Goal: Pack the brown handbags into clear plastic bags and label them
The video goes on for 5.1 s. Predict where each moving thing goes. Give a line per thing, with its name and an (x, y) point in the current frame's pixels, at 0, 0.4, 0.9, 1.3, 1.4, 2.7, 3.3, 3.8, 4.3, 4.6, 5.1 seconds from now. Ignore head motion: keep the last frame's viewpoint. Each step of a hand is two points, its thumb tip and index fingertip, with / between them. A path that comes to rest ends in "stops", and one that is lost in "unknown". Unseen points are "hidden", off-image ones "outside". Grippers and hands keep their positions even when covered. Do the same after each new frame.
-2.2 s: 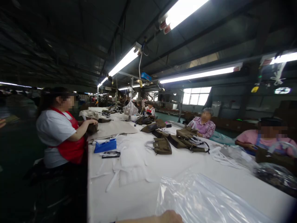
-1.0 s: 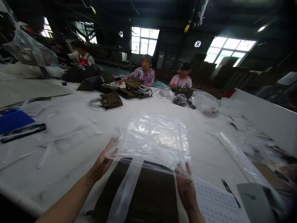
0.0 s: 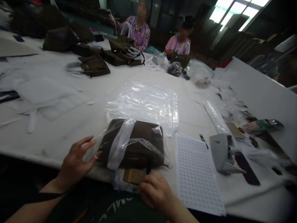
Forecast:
brown handbag with wrapped handles: (132, 144) (135, 146) (133, 144) (132, 142) (132, 141) (133, 144) (133, 150) (133, 161) (131, 146) (134, 143) (126, 134)
clear plastic bag: (132, 141) (135, 142) (133, 142) (133, 140) (132, 141) (129, 153) (132, 153) (137, 154) (134, 137) (134, 134) (125, 123)
left hand: (98, 153)/(99, 141) (116, 153)/(122, 150) (111, 169)/(119, 173) (147, 172)/(153, 158) (152, 164)/(159, 147) (83, 168)/(85, 166) unknown
right hand: (146, 188)/(145, 184) (134, 179)/(126, 173) (150, 145)/(150, 138) (148, 153)/(155, 141) (152, 157)/(158, 145) (170, 171)/(168, 172) unknown

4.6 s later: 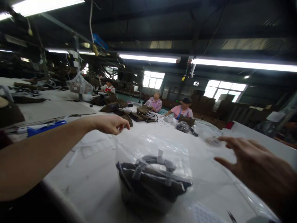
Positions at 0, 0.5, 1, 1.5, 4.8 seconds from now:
brown handbag with wrapped handles: (151, 186) (145, 177) (140, 169) (146, 185) (158, 152)
clear plastic bag: (153, 173) (148, 165) (143, 157) (147, 174) (160, 147)
left hand: (119, 132)/(129, 130) (125, 141)/(134, 129) (138, 134)/(140, 130) (152, 123)/(149, 126) (131, 120)/(130, 125)

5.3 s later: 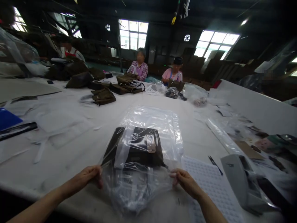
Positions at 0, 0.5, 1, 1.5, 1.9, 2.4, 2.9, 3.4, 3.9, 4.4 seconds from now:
clear plastic bag: (135, 167) (133, 158) (133, 158) (133, 158) (133, 158) (133, 158) (133, 158) (133, 158) (133, 158) (138, 166)
small white label sticker: hidden hidden hidden hidden hidden hidden hidden (191, 171) (197, 171) (162, 142)
left hand: (102, 168)/(101, 180) (169, 180)/(165, 189) (195, 166)/(191, 168) (198, 169)/(191, 171) (199, 169)/(195, 171) (194, 165)/(193, 167) (199, 171)/(194, 171) (196, 171)/(192, 172) (193, 177)/(192, 171) (133, 154)/(137, 151)
right hand: (177, 172)/(171, 176) (235, 204)/(231, 196) (226, 216)/(227, 206) (228, 217)/(228, 209) (198, 176)/(197, 171) (201, 177)/(197, 176) (195, 173)/(195, 177) (194, 171)/(194, 175) (199, 169)/(199, 173) (166, 140)/(165, 144)

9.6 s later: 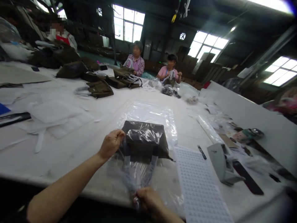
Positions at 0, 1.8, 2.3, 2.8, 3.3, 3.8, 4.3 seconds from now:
clear plastic bag: (144, 158) (145, 153) stops
strip of clear tape: hidden hidden (245, 166) (229, 170) (137, 141) hidden hidden
right hand: (135, 190)/(135, 201) (229, 171)/(223, 166) (250, 171)/(248, 171) (226, 171)/(231, 178) (138, 146)/(140, 141) (178, 186)/(169, 186) (159, 177)/(156, 185)

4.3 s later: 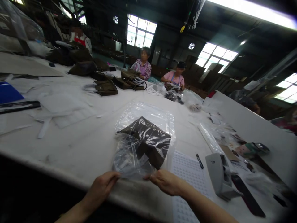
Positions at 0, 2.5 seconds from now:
left hand: (118, 179)/(121, 181) (132, 162)/(139, 155)
right hand: (150, 175)/(145, 184) (224, 181)/(227, 188)

